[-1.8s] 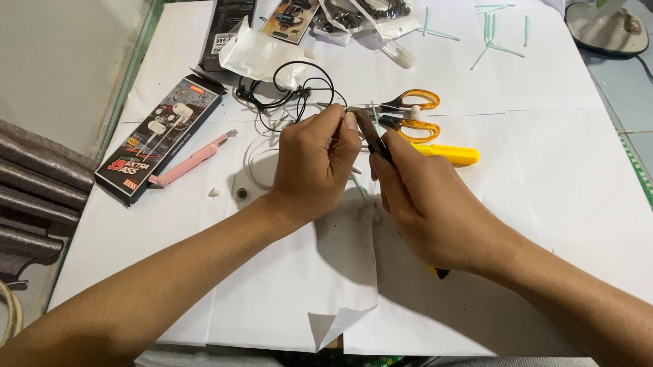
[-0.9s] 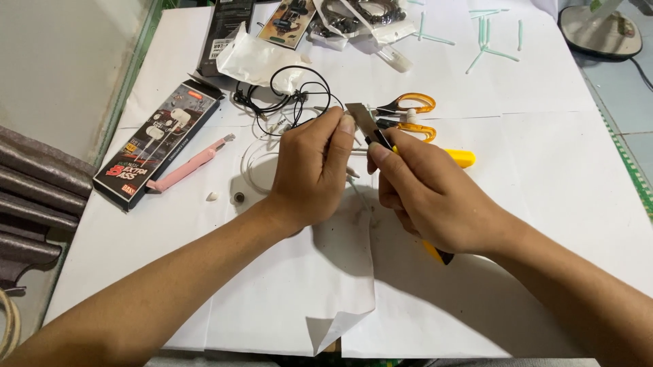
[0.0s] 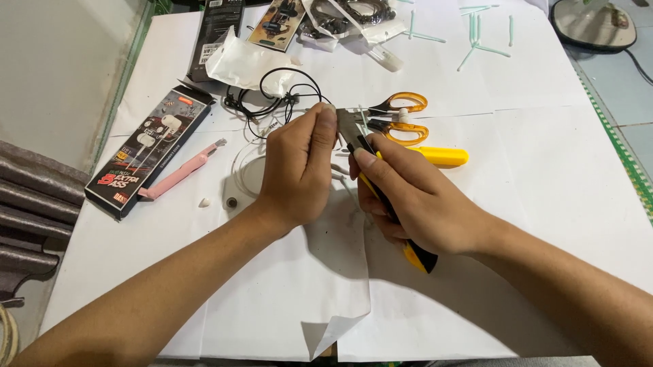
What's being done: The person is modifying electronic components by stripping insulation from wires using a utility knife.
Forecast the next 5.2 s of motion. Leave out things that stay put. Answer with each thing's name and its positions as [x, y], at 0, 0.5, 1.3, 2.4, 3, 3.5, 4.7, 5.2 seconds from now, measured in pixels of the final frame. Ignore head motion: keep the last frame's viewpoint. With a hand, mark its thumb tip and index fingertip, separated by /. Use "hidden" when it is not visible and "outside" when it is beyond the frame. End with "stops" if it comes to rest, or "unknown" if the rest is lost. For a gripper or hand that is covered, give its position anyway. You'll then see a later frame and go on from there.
yellow and black utility knife: [384, 196] [390, 194] [388, 203] [381, 206] [375, 210] [368, 219] [378, 202] [380, 208]
left hand: [329, 112]/[324, 150] [330, 110]/[316, 153] [334, 114]/[316, 155] [336, 113]/[323, 152] [338, 115]/[320, 155] [334, 116]/[321, 147] [344, 124]/[329, 155] [338, 124]/[329, 152]
right hand: [361, 149]/[363, 181] [370, 144]/[365, 177] [365, 151]/[375, 189] [359, 159]/[364, 185] [354, 160]/[366, 184] [343, 163]/[354, 184] [353, 150]/[365, 174] [350, 160]/[362, 181]

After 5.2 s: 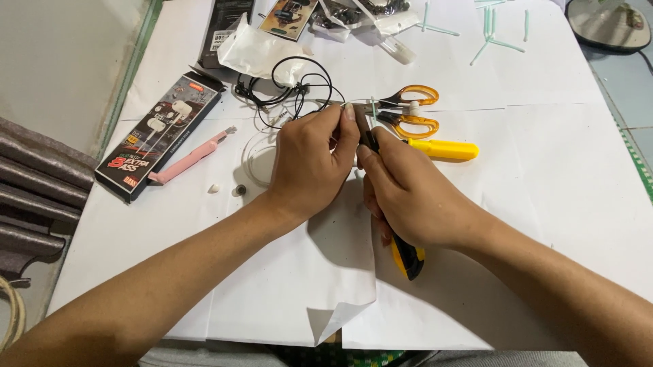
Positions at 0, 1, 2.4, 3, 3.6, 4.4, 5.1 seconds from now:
yellow and black utility knife: [388, 199] [380, 192] [372, 201] [369, 208] [366, 205] [370, 183] [359, 178]
white wired earphones: [348, 106] [351, 106] [345, 103] [346, 110] [339, 108] [335, 103] [331, 100]
left hand: [348, 113]/[337, 141] [355, 110]/[336, 143] [348, 108]/[332, 137] [349, 113]/[334, 143] [343, 110]/[331, 142] [339, 105]/[328, 137] [337, 104]/[326, 136]
right hand: [359, 149]/[371, 171] [357, 144]/[373, 160] [352, 153]/[369, 168] [352, 154]/[362, 169] [350, 155]/[364, 171] [348, 181]/[369, 168] [350, 181]/[365, 181]

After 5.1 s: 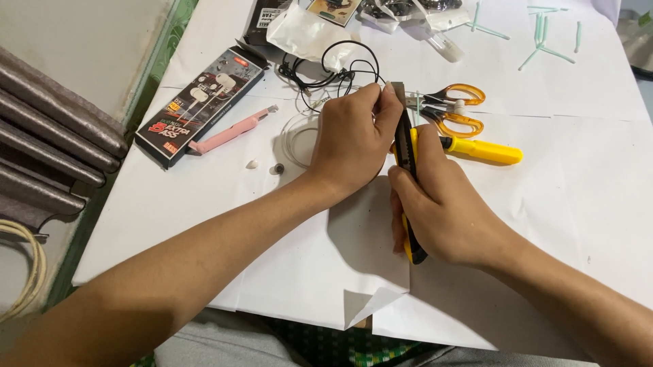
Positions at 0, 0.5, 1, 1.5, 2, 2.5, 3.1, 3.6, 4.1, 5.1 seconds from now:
yellow and black utility knife: [407, 168] [407, 167] [405, 169] [411, 173] [417, 173] [428, 173] [432, 171] [430, 173] [428, 181] [428, 179]
white wired earphones: [386, 88] [385, 85] [382, 82] [387, 87] [392, 93] [391, 81] [391, 90] [392, 80] [391, 83] [396, 96]
right hand: [397, 170]/[413, 171] [396, 171]/[412, 174] [394, 174]/[410, 176] [396, 179]/[414, 177] [402, 174]/[419, 174] [424, 135]/[397, 158] [436, 126]/[391, 167] [432, 129]/[410, 180] [432, 132]/[403, 177] [426, 123]/[406, 171]

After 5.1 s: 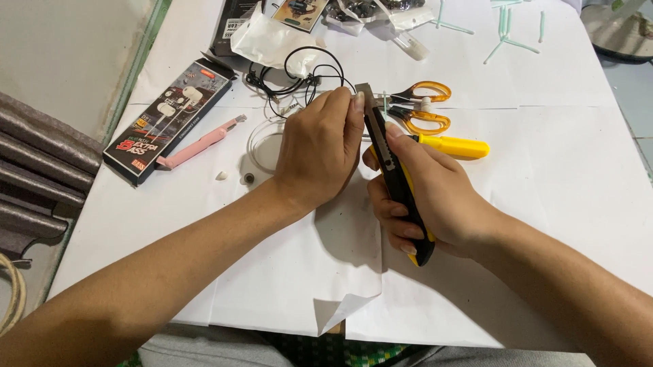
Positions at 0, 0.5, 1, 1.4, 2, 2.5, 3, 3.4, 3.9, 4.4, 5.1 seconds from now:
yellow and black utility knife: [396, 178] [416, 171] [416, 178] [413, 177] [412, 184] [409, 186] [398, 190] [393, 190] [395, 191] stops
left hand: [359, 101]/[346, 123] [354, 95]/[345, 123] [352, 99]/[343, 131] [351, 98]/[341, 129] [353, 95]/[337, 131] [351, 96]/[341, 129] [351, 100]/[340, 127] [356, 92]/[340, 128] [350, 91]/[336, 129] [362, 107]/[348, 131] [355, 104]/[340, 131]
right hand: [389, 122]/[375, 171] [403, 117]/[386, 167] [404, 124]/[389, 178] [413, 120]/[384, 169] [403, 128]/[382, 178] [400, 133]/[378, 181] [396, 136]/[369, 183] [388, 140]/[366, 191] [391, 135]/[366, 184] [387, 136]/[372, 184] [388, 139]/[376, 186]

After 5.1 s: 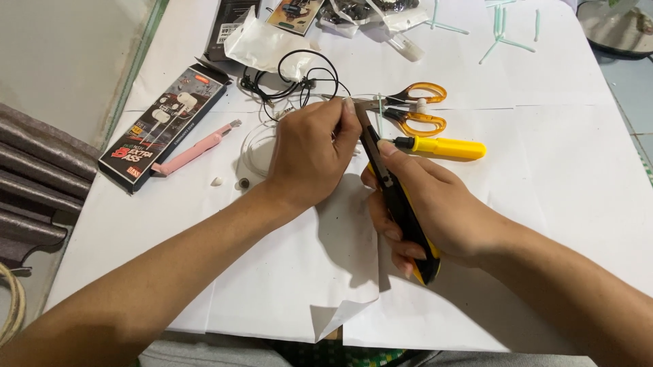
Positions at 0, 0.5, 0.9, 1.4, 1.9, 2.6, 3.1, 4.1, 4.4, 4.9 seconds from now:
yellow and black utility knife: [394, 194] [395, 193] [383, 187] [379, 156] [411, 168] [404, 166] [404, 170] [378, 158] [378, 160] [366, 164]
white wired earphones: [348, 104] [346, 103] [339, 99] [335, 101] [337, 106] [330, 111] [330, 113] [334, 113] [335, 107] [329, 108]
left hand: [349, 107]/[335, 134] [347, 104]/[330, 137] [342, 98]/[323, 139] [330, 89]/[321, 133] [329, 93]/[307, 144] [326, 91]/[298, 145] [328, 91]/[297, 144] [328, 93]/[316, 141] [328, 91]/[316, 140] [319, 90]/[312, 149]
right hand: [382, 142]/[371, 189] [381, 139]/[372, 188] [370, 142]/[371, 188] [371, 151]/[380, 189] [404, 132]/[376, 172] [403, 143]/[389, 189] [401, 142]/[388, 190] [384, 152]/[384, 192] [373, 161]/[395, 193] [358, 174]/[384, 187]

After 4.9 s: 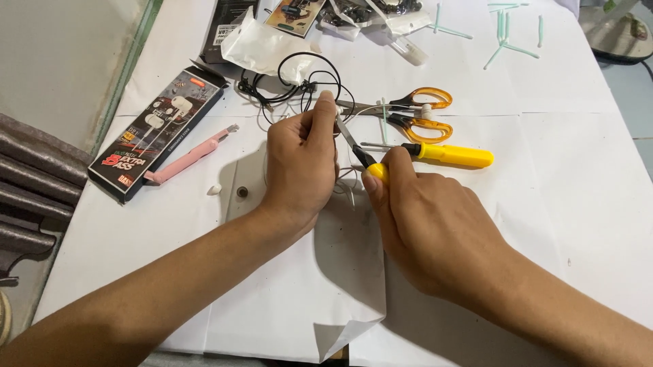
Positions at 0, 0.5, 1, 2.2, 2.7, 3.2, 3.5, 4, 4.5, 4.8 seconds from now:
yellow and black utility knife: [377, 171] [382, 166] [391, 158] [394, 184] [395, 184] [404, 185] [409, 185] [406, 187] [392, 155] [388, 152]
left hand: [328, 93]/[321, 156] [319, 96]/[319, 154] [328, 92]/[340, 146] [336, 100]/[337, 147] [338, 103]/[335, 150] [337, 104]/[330, 144] [335, 106]/[332, 147] [337, 105]/[328, 150] [338, 106]/[329, 154] [337, 108]/[333, 154]
right hand: [368, 181]/[395, 195] [375, 177]/[395, 186] [391, 158]/[404, 190] [393, 148]/[386, 196] [391, 146]/[386, 195] [402, 139]/[375, 186] [408, 137]/[383, 185] [403, 141]/[388, 191] [394, 152]/[389, 187] [387, 154]/[398, 183]

